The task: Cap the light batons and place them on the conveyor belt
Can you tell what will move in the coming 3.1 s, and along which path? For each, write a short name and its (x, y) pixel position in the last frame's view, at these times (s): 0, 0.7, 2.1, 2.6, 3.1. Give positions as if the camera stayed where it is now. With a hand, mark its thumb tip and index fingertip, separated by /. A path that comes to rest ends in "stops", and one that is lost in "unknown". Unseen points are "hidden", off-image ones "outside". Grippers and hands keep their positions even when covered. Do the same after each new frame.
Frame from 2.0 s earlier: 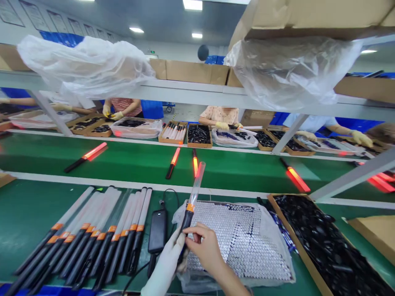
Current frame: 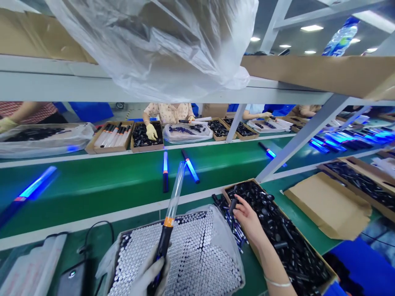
clear-tube light baton: (169, 223) outside (123, 181) (126, 195) (126, 195)
black plastic cap: (233, 206) outside hidden hidden hidden
left hand: (165, 259)/(163, 246) outside/(123, 273) (133, 195)/(130, 193) (99, 260)/(109, 248) outside
right hand: (234, 209)/(235, 196) outside unknown

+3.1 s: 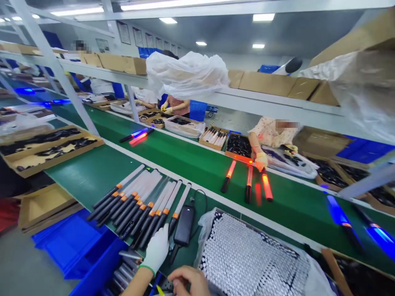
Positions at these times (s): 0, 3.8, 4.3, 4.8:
frosted light baton with black handle: (177, 215) hidden hidden (232, 215)
right hand: (173, 286)/(165, 283) (232, 262)/(230, 251) (229, 262)/(224, 253) (229, 257)/(223, 253)

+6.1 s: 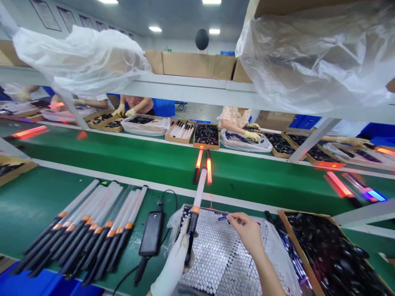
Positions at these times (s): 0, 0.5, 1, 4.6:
frosted light baton with black handle: (196, 210) (160, 234) (183, 234) (324, 207)
small blue battery: (223, 219) (181, 248) hidden hidden
left hand: (189, 232)/(188, 216) (178, 244)/(182, 231) (189, 244)/(189, 228) (232, 232)/(228, 239)
right hand: (227, 216)/(226, 218) (187, 247)/(185, 248) (224, 231)/(222, 228) (324, 236)/(317, 232)

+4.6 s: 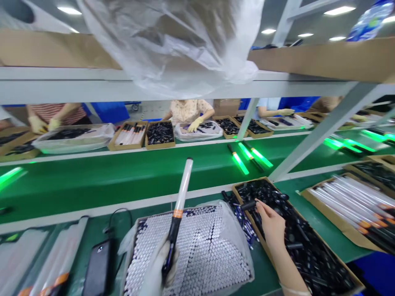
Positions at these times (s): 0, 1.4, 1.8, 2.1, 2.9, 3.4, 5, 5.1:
frosted light baton with black handle: (178, 215) (87, 202) (105, 164) (40, 254) stops
frosted light baton with black handle: (62, 278) (62, 278) (62, 278) (62, 278) (70, 284) (90, 259) (113, 236) (116, 236)
left hand: (173, 242)/(176, 247) (145, 214)/(148, 210) (145, 185)/(142, 185) (112, 229)/(112, 222) outside outside/(74, 283) (85, 285)/(105, 253) (92, 289)/(107, 256)

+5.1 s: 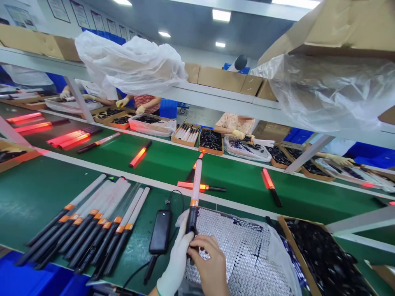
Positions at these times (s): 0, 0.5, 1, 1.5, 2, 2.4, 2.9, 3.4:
frosted light baton with black handle: (194, 204) (189, 208) (187, 207) (195, 209) (199, 212) (206, 209) (230, 213) (228, 213)
small blue battery: hidden (196, 210) (195, 210) (197, 239) (192, 238) hidden hidden hidden
left hand: (189, 231)/(190, 215) (186, 231)/(182, 214) (179, 232)/(180, 219) (189, 235)/(189, 218) (175, 252)/(176, 232) (199, 232)/(199, 221) (235, 231)/(223, 222) (233, 242)/(219, 223)
right hand: (190, 248)/(189, 246) (203, 213)/(198, 211) (201, 209)/(197, 211) (202, 231)/(195, 229) (193, 236)/(190, 235) (209, 231)/(205, 230) (247, 226)/(242, 225) (239, 218)/(236, 220)

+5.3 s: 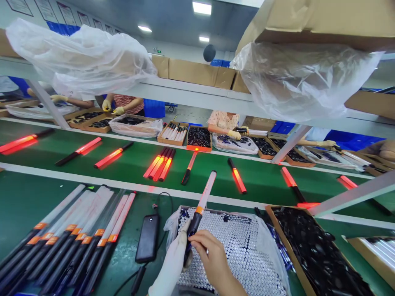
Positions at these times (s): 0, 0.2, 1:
frosted light baton with black handle: hidden (210, 210) (223, 202)
right hand: (194, 241)/(187, 240) (202, 234)/(200, 229) (285, 214)/(282, 213)

